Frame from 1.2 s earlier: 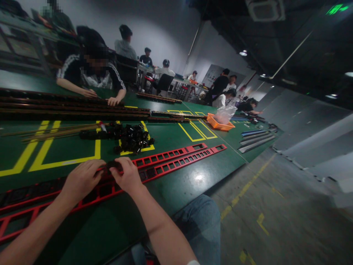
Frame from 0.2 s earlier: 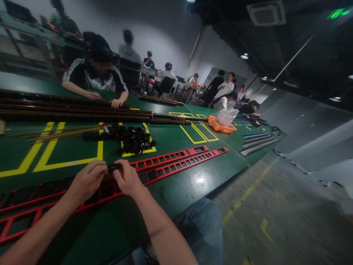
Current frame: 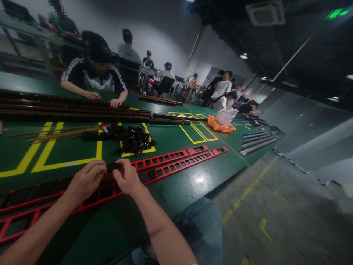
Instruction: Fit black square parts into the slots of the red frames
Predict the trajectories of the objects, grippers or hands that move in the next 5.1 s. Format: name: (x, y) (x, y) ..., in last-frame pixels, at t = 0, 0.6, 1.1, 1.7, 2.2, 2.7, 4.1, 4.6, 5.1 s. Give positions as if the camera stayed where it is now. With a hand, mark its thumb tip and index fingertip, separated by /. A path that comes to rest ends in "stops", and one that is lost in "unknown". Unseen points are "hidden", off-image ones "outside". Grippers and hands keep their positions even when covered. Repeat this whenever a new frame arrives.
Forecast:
black square plastic part: (112, 168) (112, 169) (114, 170) (103, 172) (98, 173) (101, 173) (109, 170) (108, 170) (106, 169)
left hand: (104, 170)/(107, 171) (104, 169)/(106, 170) (104, 170)/(107, 170) (91, 166)/(95, 167) (90, 170)/(98, 169) (98, 173)/(101, 171) (102, 175)/(103, 171) (101, 175)/(105, 169) (103, 174)/(105, 169)
right hand: (113, 171)/(115, 162) (108, 174)/(113, 165) (111, 172)/(115, 165) (109, 173)/(108, 167) (102, 176)/(97, 173) (102, 177)/(100, 178) (116, 167)/(112, 159) (116, 169)/(109, 167) (115, 171)/(105, 165)

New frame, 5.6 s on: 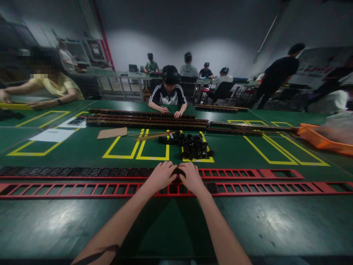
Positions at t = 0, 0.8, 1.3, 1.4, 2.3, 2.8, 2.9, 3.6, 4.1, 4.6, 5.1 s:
black square plastic part: hidden hidden (186, 163) (187, 166) (186, 171) (182, 173) (182, 173) (181, 175) (185, 174) (185, 174) hidden
left hand: (176, 175)/(177, 169) (176, 177)/(176, 174) (177, 177)/(177, 172) (177, 177)/(179, 172) (176, 176)/(177, 173) (176, 177)/(176, 173) (176, 178)/(177, 172) (175, 177)/(179, 175) (177, 180)/(181, 175) (182, 177)/(184, 176) (185, 177)/(185, 173)
right hand: (181, 174)/(176, 169) (183, 160)/(179, 153) (185, 165)/(184, 162) (185, 167)/(184, 160) (182, 176)/(182, 169) (184, 177)/(179, 169) (184, 177)/(180, 170) (185, 177)/(180, 170) (187, 174)/(184, 174) (189, 173)/(185, 171) (187, 161)/(187, 153)

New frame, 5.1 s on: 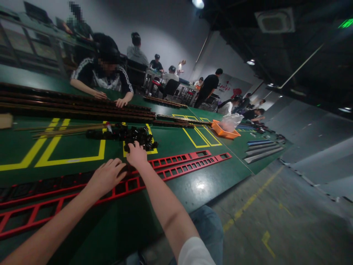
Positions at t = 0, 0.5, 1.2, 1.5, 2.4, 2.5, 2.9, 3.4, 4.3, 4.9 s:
black square plastic part: hidden hidden (134, 154) (134, 155) (137, 159) (137, 159) (129, 163) (129, 166) (129, 166) hidden
right hand: (128, 153)/(129, 145) (136, 153)/(134, 148) (138, 156)/(135, 153) (137, 158)/(134, 159) (134, 161)/(134, 157) (132, 162)/(134, 157) (134, 164)/(125, 157) (135, 169)/(126, 163) (134, 169)/(127, 163) (133, 155)/(126, 149)

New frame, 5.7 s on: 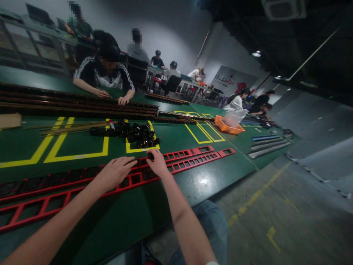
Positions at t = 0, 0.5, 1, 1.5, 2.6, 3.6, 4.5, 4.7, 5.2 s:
black square plastic part: (150, 155) (149, 157) (145, 160) (143, 160) hidden hidden hidden hidden hidden
black square plastic part: hidden hidden hidden hidden hidden (162, 152) (151, 156) stops
left hand: (129, 169)/(136, 162) (138, 164)/(139, 159) (138, 164)/(139, 158) (138, 165)/(142, 156) (138, 168)/(147, 162) stops
right hand: (149, 160)/(146, 154) (146, 162)/(146, 152) (145, 164)/(142, 156) (151, 162)/(143, 156) (135, 147)/(132, 143) (160, 156)/(158, 149) (148, 158)/(147, 156) (148, 159)/(144, 156) (153, 156)/(147, 155)

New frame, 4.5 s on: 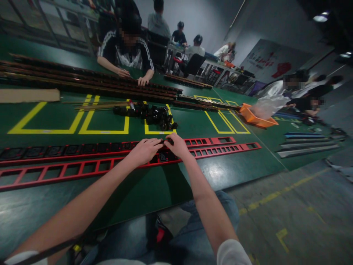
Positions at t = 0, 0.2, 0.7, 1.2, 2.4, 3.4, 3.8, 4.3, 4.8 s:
black square plastic part: hidden hidden hidden (175, 126) (176, 127) (182, 138) (179, 140) (180, 142) (177, 142)
left hand: (157, 149)/(164, 146) (157, 150)/(164, 147) (156, 149)/(164, 145) (154, 141)/(150, 141) (154, 154)/(150, 160) (115, 136)/(111, 141) (115, 136)/(111, 141) (116, 136)/(113, 141) (116, 138)/(114, 141)
right hand: (165, 142)/(165, 140) (165, 143)/(162, 140) (171, 140)/(165, 139) (171, 141)/(166, 141) (174, 131)/(173, 125) (179, 141)/(185, 141) (176, 143)/(178, 134) (176, 143)/(176, 139) (174, 145)/(173, 138)

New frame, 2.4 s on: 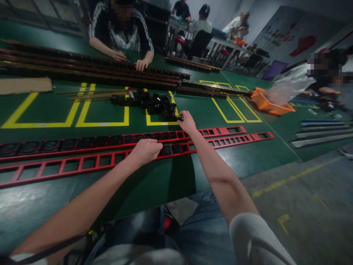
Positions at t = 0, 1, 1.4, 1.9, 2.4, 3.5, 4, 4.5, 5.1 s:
black square plastic part: (181, 118) (187, 130) (185, 132) (185, 134) (182, 134) (180, 135) (181, 135) (184, 134) (184, 134)
left hand: (158, 148)/(154, 155) (114, 129)/(112, 134) (115, 130)/(112, 135) (116, 130)/(114, 135) stops
right hand: (179, 122)/(177, 116) (185, 133)/(191, 133) (182, 136)/(183, 125) (181, 135)/(181, 131) (178, 138)/(178, 130) (174, 139)/(177, 134) (175, 138)/(177, 133) (183, 128)/(179, 125) (182, 120)/(182, 120)

